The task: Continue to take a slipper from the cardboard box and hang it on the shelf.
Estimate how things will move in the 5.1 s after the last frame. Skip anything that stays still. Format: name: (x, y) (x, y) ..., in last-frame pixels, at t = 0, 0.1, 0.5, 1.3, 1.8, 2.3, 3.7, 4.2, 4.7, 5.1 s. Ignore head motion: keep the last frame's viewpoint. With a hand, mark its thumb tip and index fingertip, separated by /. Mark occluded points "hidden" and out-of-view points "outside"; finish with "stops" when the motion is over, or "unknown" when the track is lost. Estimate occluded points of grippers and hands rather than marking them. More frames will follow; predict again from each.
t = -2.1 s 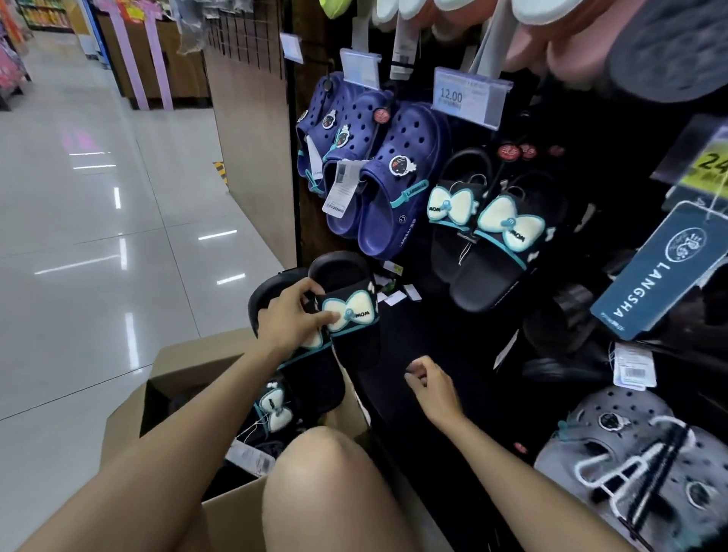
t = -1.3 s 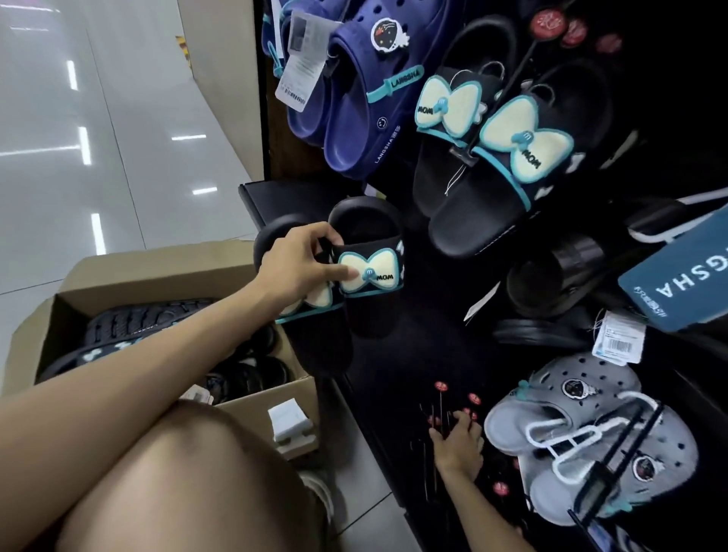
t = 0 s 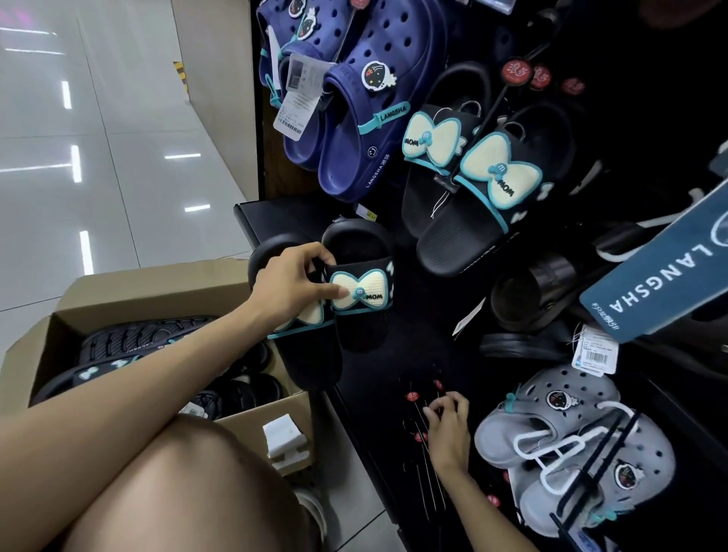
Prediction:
pair of black bow slippers: (330, 298) (322, 295) (243, 271) (100, 274) (100, 271) (87, 266) (147, 277) (120, 290) (118, 303) (121, 296)
black hanger with red tag: (439, 410) (426, 393) (357, 317) (102, 184) (98, 209) (121, 221) (162, 256) (140, 271) (135, 288) (135, 273)
left hand: (348, 290)/(332, 268) (344, 286)/(326, 263) (272, 253)/(247, 233) (83, 199)/(89, 215) (83, 199)/(87, 221) (92, 207)/(86, 224) (113, 225)/(126, 231) (137, 225)/(111, 250) (140, 241)/(112, 255) (140, 230)/(110, 225)
right hand: (426, 411)/(429, 413) (412, 400)/(416, 401) (344, 341)/(348, 340) (103, 231)/(111, 223) (127, 231)/(104, 207) (119, 240)/(156, 222) (182, 287)/(185, 260) (162, 299)/(168, 278) (196, 258)/(157, 243) (168, 248)/(173, 251)

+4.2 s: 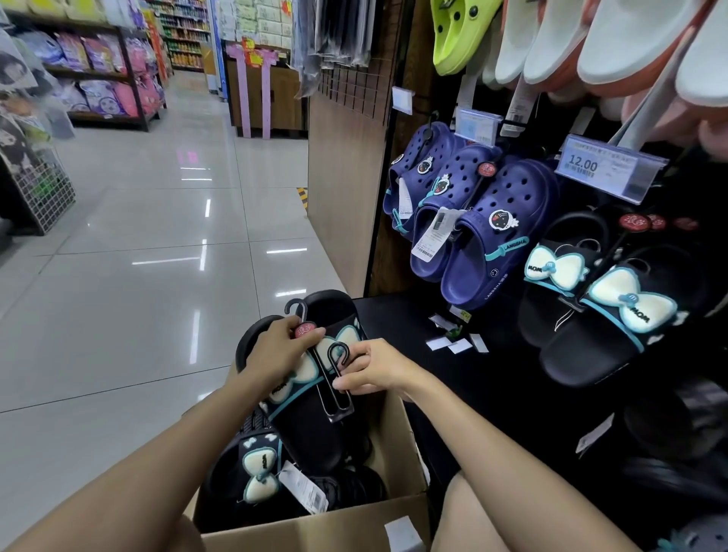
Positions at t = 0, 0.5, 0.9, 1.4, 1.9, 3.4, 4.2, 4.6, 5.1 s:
pair of black bow slippers: (307, 376) (306, 386) (310, 381) (324, 384) (330, 373) (313, 390) (325, 373) (351, 367) (427, 350)
black hanger with red tag: (321, 362) (314, 375) (322, 364) (317, 349) (319, 369) (311, 362) (334, 342) (365, 336) (469, 317)
left hand: (327, 327)/(303, 344) (323, 339)/(304, 348) (331, 332)/(313, 327) (326, 318)/(306, 315) (329, 339)/(312, 334) (319, 323)/(305, 334) (333, 320)/(336, 321) (363, 309)/(369, 310) (452, 315)/(453, 303)
right hand: (336, 386)/(339, 369) (359, 354)/(333, 340) (342, 345)/(344, 347) (355, 344)/(355, 349) (381, 323)/(379, 331) (344, 347)/(336, 352) (333, 342)/(335, 336) (364, 326)/(371, 332) (483, 304)/(489, 313)

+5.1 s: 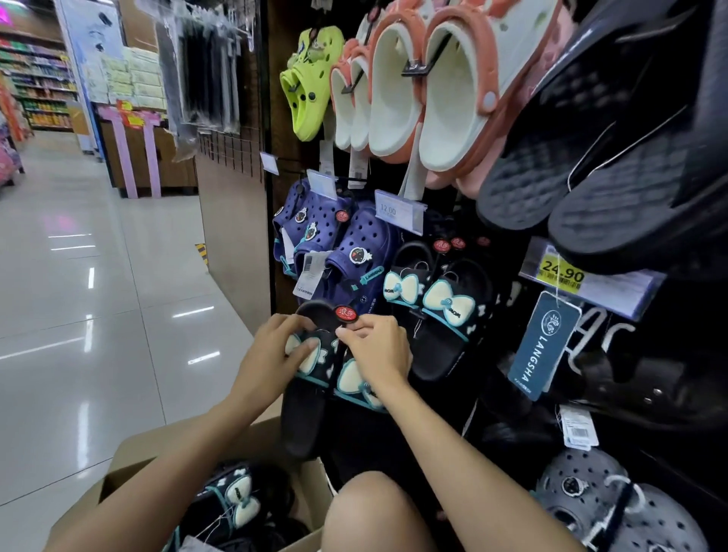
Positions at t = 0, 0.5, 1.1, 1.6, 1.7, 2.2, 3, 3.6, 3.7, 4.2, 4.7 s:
pair of black bow slippers: (337, 381) (412, 329) (415, 328) (418, 323) (416, 324) (422, 318) (432, 318) stops
black hanger with red tag: (340, 341) (427, 283) (419, 274) (417, 276) (417, 277) (417, 266) (419, 275) stops
pair of black bow slippers with tag: (227, 503) (227, 503) (227, 503) (227, 503) (227, 503) (227, 503) (227, 503) (184, 498) (181, 500) (184, 496) (195, 436)
left hand: (315, 342)/(316, 332) (403, 311)/(406, 273) (403, 318)/(404, 274) (398, 323)/(403, 278) (396, 321)/(403, 278) (359, 332)/(372, 293) (171, 451)/(174, 451) (162, 513)/(142, 492) (158, 512)/(137, 491) (174, 512)/(145, 506) (185, 438)/(151, 427)
right hand: (338, 327)/(346, 334) (430, 267)/(437, 274) (420, 260)/(425, 266) (418, 262)/(424, 269) (417, 264)/(424, 269) (391, 302)/(393, 296) (258, 433)/(259, 426) (231, 497)/(250, 473) (221, 498)/(252, 465) (225, 496)/(260, 463) (241, 423)/(277, 400)

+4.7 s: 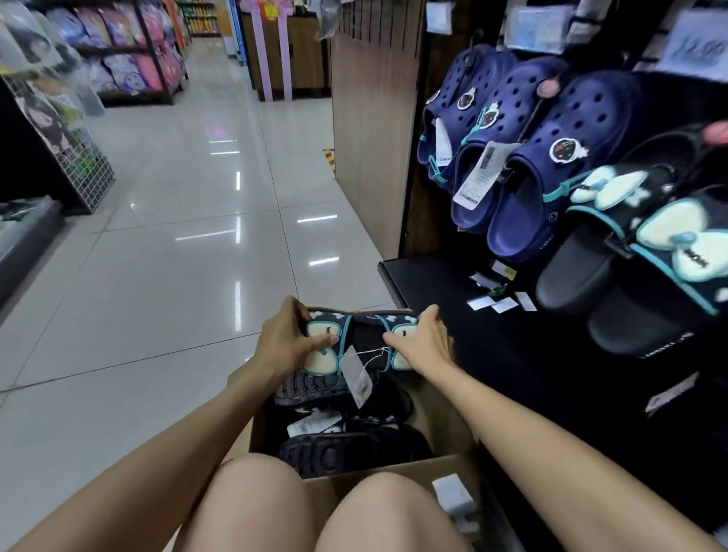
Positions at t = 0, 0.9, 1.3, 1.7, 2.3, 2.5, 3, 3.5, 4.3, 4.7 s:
pair of black bow slippers with tag: (358, 345) (353, 293) (374, 295) (366, 290) (375, 292) (377, 289) (370, 278) (354, 266) (368, 253) (357, 247)
left hand: (336, 338)/(306, 321) (333, 310)/(311, 315) (344, 289)/(328, 281) (333, 284)/(321, 272) (305, 274)/(288, 268) (306, 272)/(295, 272) (314, 262)/(302, 275) (311, 270)/(315, 279) (368, 292)/(359, 280) (365, 296)/(359, 270)
right hand: (386, 335)/(422, 319) (388, 285)/(429, 251) (402, 286)/(447, 266) (399, 280)/(442, 259) (432, 287)/(478, 273) (434, 276)/(470, 271) (433, 267)/(457, 282) (410, 251)/(427, 274) (410, 253)/(409, 276) (399, 254)/(402, 274)

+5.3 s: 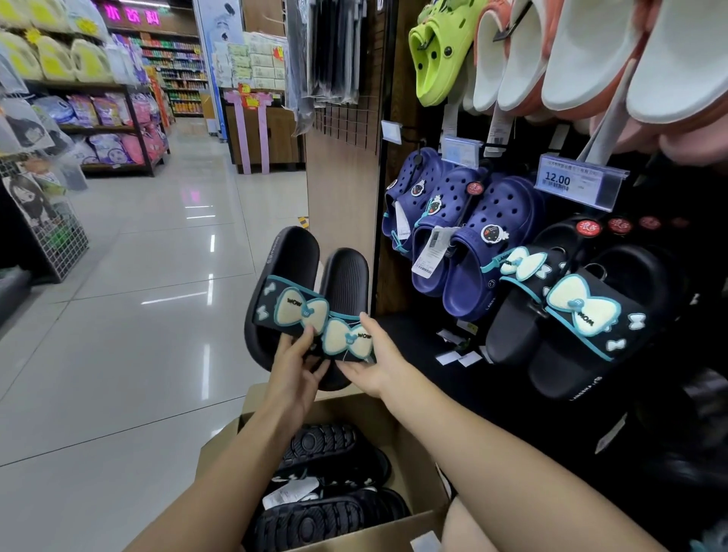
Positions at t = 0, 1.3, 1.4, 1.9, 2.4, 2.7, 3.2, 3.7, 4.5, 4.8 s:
pair of black bow slippers with tag: (315, 312) (388, 391) (395, 390) (451, 405) (459, 416) (457, 416) (433, 400) (367, 380) (271, 385) (288, 396)
black hanger with red tag: hidden hidden hidden outside outside outside (576, 536) (464, 426) (313, 313) (315, 331)
left hand: (315, 326)/(314, 319) (391, 366)/(397, 369) (400, 367)/(405, 368) (452, 386)/(456, 387) (463, 401)/(467, 402) (461, 401)/(463, 402) (433, 384)/(438, 386) (359, 358)/(362, 370) (260, 356)/(259, 362) (277, 362)/(270, 368)
right hand: (351, 315)/(339, 333) (493, 462)/(481, 464) (505, 482)/(495, 483) outside outside outside outside (466, 466)/(476, 444) (328, 348)/(337, 324) (335, 365)/(341, 340)

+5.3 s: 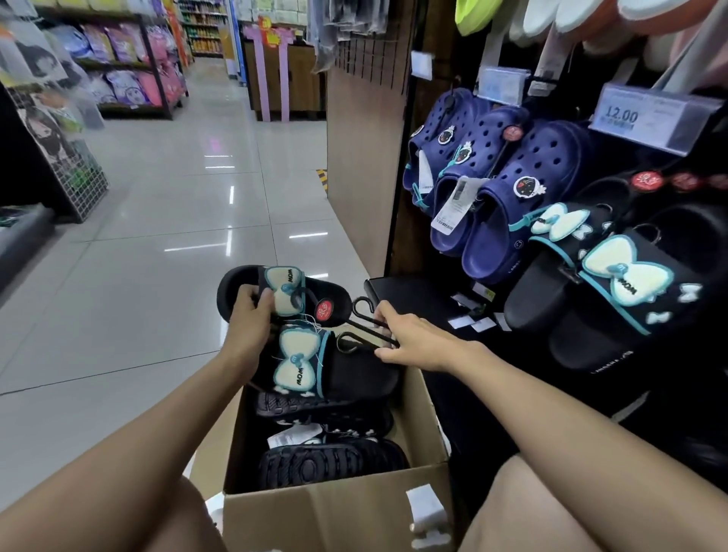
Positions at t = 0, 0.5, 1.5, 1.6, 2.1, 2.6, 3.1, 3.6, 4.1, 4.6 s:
pair of black bow slippers with tag: (301, 332) (312, 326) (311, 329) (308, 329) (304, 330) (315, 343) (326, 370) (320, 390) (336, 363) (342, 363)
black hanger with red tag: (350, 322) (326, 313) (307, 314) (309, 314) (303, 312) (305, 321) (328, 341) (331, 360) (327, 351) (322, 345)
left hand: (268, 286)/(271, 295) (276, 289)/(279, 299) (303, 298)/(287, 296) (301, 296)/(285, 297) (292, 293)/(273, 296) (308, 306)/(295, 297) (336, 328)/(321, 325) (346, 346)/(338, 333) (331, 329)/(316, 327) (323, 322)/(319, 311)
right hand: (378, 353)/(381, 329) (354, 347)/(359, 321) (333, 343)/(339, 317) (330, 347)/(337, 322) (359, 353)/(351, 338) (359, 368)/(352, 352) (358, 310)/(356, 292) (346, 348)/(344, 333) (355, 341)/(361, 326) (364, 323)/(367, 319)

